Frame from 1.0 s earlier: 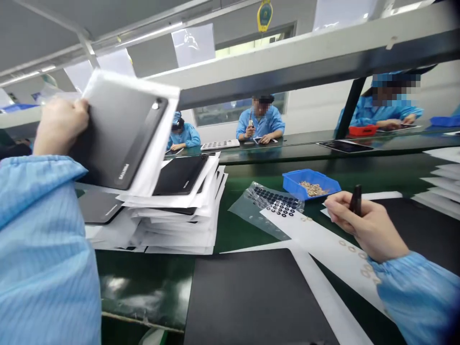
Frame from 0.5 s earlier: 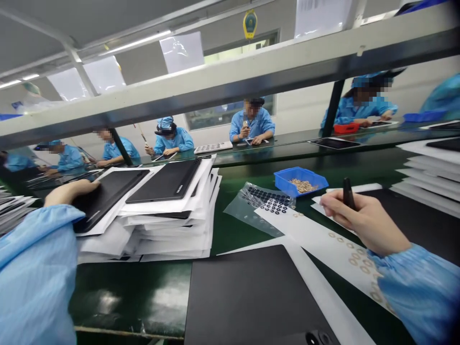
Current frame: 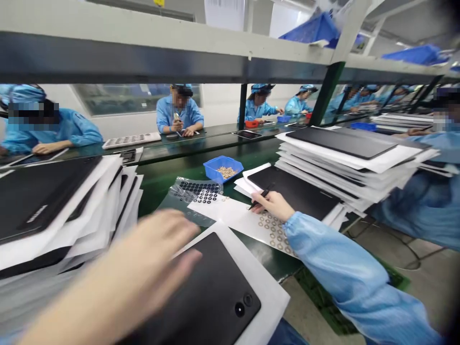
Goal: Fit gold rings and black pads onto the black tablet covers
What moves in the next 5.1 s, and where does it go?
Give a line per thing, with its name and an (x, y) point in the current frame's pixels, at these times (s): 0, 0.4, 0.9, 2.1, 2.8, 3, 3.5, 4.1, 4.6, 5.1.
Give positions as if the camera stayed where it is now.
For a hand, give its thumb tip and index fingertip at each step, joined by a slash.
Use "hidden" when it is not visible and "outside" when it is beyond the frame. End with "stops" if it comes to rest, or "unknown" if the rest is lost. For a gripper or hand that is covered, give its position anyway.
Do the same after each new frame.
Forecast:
black tweezers: (260, 198) (262, 191) (265, 199) (273, 262) (279, 268) (280, 269) (275, 262) (269, 212) (228, 157) (187, 191)
right hand: (249, 193)/(253, 202) (251, 191)/(255, 195) (253, 198)/(259, 206) (259, 262)/(264, 275) (268, 273)/(264, 275) (265, 277)/(262, 281) (261, 271)/(262, 281) (250, 216)/(254, 223) (223, 159)/(222, 158) (181, 198)/(184, 195)

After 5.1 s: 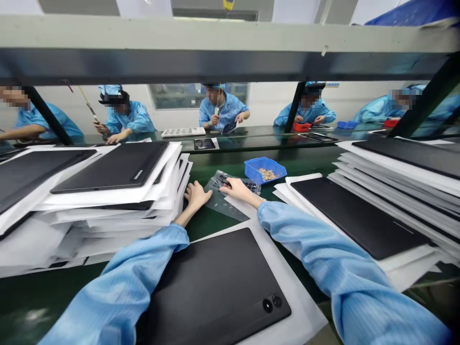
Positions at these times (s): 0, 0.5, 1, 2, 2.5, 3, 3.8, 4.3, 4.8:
black tweezers: (226, 184) (223, 184) (222, 188) (238, 175) (295, 281) (295, 283) (292, 296) (315, 280) (311, 278)
right hand: (220, 188)/(222, 187) (221, 188)/(223, 184) (219, 188)/(219, 186) (230, 185)/(234, 190) (283, 295)/(286, 302) (282, 299)/(288, 306) (281, 295)/(299, 311) (294, 281)/(291, 281) (288, 283)/(291, 286)

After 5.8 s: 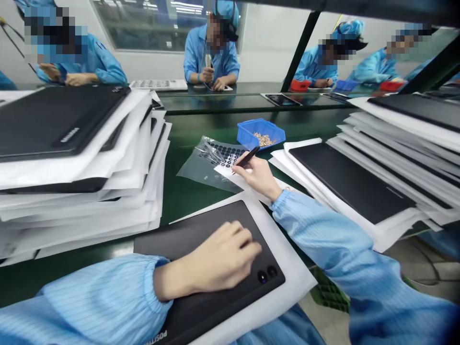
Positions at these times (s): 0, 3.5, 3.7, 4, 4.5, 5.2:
black tweezers: (246, 159) (398, 170) (432, 179) outside (388, 306) (316, 173)
short stack of tablet covers with foam sheets: (349, 184) (362, 176) (356, 187) (342, 238) (207, 256) (229, 243)
left hand: (248, 254)/(253, 251) (348, 153)/(341, 157) unknown
right hand: (232, 166)/(234, 167) (383, 175)/(386, 184) (407, 176)/(406, 193) outside/(404, 243) (363, 304)/(325, 318) (301, 169)/(302, 175)

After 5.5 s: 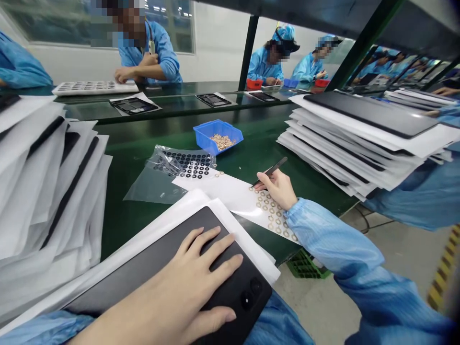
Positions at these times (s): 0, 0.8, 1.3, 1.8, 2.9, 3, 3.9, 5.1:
black tweezers: (270, 172) (299, 259) (300, 258) (306, 262) (321, 275) (321, 274) (322, 278) (177, 169)
small gold ring: hidden (259, 286) (259, 287) (259, 286) (260, 284) (260, 283) (273, 315) hidden
left hand: (226, 306)/(244, 261) (227, 304)/(257, 305) (226, 304)/(257, 303) (228, 303)/(258, 294) (255, 323)/(258, 290) (253, 325)/(256, 292) (251, 326)/(249, 296) (155, 175)/(149, 175)
right hand: (255, 172)/(261, 176) (282, 254)/(282, 263) (280, 255)/(281, 264) (280, 260)/(284, 270) (283, 273)/(286, 275) (282, 272)/(285, 274) (300, 277)/(298, 283) (166, 175)/(176, 174)

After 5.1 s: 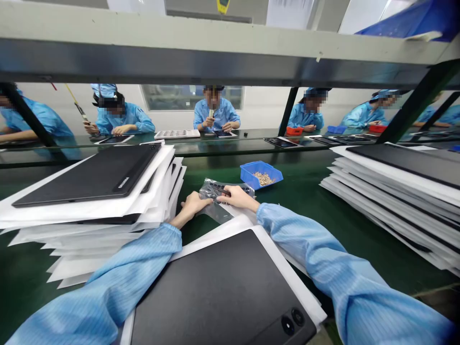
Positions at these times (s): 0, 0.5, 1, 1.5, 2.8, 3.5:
black tweezers: (226, 195) (220, 193) (220, 200) (219, 201) (305, 288) (305, 299)
clear plastic sheet of black pads: (221, 198) (221, 197) (221, 197) (221, 198) (229, 205) (229, 205)
left hand: (208, 196)/(203, 196) (216, 193)/(216, 196) unknown
right hand: (217, 197)/(224, 198) (216, 195)/(219, 196) (215, 202)/(217, 202) (214, 201)/(216, 202) (303, 313)/(305, 322) (297, 314)/(317, 324)

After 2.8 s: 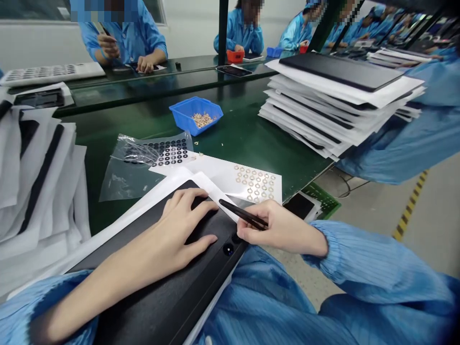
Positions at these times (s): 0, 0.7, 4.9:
black tweezers: (243, 215) (243, 223) outside
right hand: (242, 234)/(244, 240) (237, 238)/(252, 237) outside

